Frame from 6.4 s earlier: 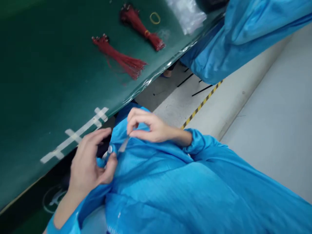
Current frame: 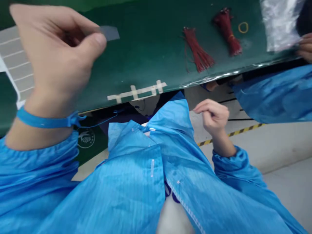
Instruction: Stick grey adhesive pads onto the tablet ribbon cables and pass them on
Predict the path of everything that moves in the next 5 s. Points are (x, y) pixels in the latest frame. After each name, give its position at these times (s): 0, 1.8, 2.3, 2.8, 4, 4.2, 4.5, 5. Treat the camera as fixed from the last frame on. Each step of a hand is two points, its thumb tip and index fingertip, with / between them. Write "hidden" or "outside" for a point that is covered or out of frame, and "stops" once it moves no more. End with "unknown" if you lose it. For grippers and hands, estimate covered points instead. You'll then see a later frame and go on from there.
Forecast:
open black tablet with orange ribbon cable: hidden hidden (108, 12) (122, 38) (114, 48) (114, 48) (118, 50) (120, 51)
grey adhesive pad: (109, 33) hidden hidden hidden (131, 81) (132, 82) (134, 81) (135, 83)

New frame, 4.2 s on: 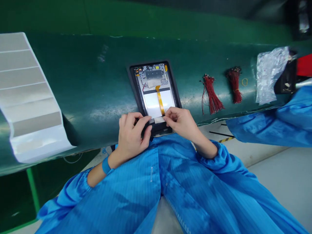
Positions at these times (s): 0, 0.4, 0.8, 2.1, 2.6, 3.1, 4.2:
open black tablet with orange ribbon cable: (155, 98) (156, 96) (156, 95) (165, 96) (168, 97) (171, 97) (159, 100)
left hand: (149, 126)/(150, 118) (152, 128)/(157, 121) (152, 127)/(157, 119) (161, 117)/(161, 110) unknown
right hand: (164, 119)/(168, 122) (165, 119)/(169, 121) (166, 118)/(169, 121) (196, 81)/(195, 82) unknown

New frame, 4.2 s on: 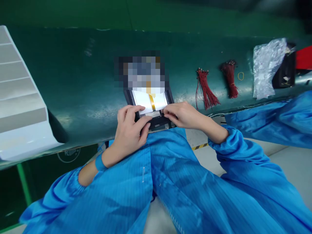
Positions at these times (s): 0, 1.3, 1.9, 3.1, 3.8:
open black tablet with orange ribbon cable: (147, 94) (150, 94) (154, 88) (154, 94) (149, 92)
left hand: (146, 124)/(151, 119) (147, 116)/(147, 115) (155, 112)/(155, 113) (125, 64)/(118, 63) outside
right hand: (166, 115)/(166, 117) (161, 111)/(160, 113) (165, 111)/(162, 112) (172, 108)/(168, 105) (158, 121)/(153, 122)

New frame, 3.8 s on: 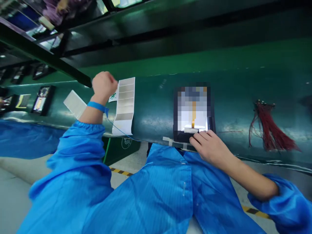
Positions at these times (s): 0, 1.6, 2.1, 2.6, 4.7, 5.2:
white backing sheet of grey adhesive pads: (125, 105) (125, 105) (155, 94) (179, 84) (174, 88) (137, 110)
open black tablet with orange ribbon cable: (194, 114) (272, 26) stops
grey adhesive pad: (124, 116) hidden hidden (176, 91) (183, 100) (184, 99)
right hand: (195, 140)/(191, 140) (227, 123)/(222, 122) unknown

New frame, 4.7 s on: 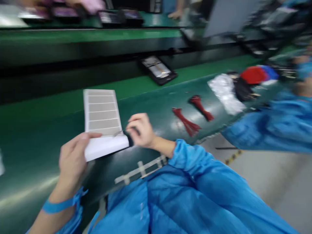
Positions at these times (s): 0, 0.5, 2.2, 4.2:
white backing sheet of grey adhesive pads: (104, 124) (55, 175) (47, 177) (47, 177)
grey adhesive pad: (119, 133) (120, 132) hidden outside
left hand: (92, 137)/(96, 141) (29, 211)/(40, 193) (187, 165)/(188, 167) outside
right hand: (124, 129)/(123, 129) (127, 131)/(125, 131) (73, 89)/(68, 74) (1, 149)/outside

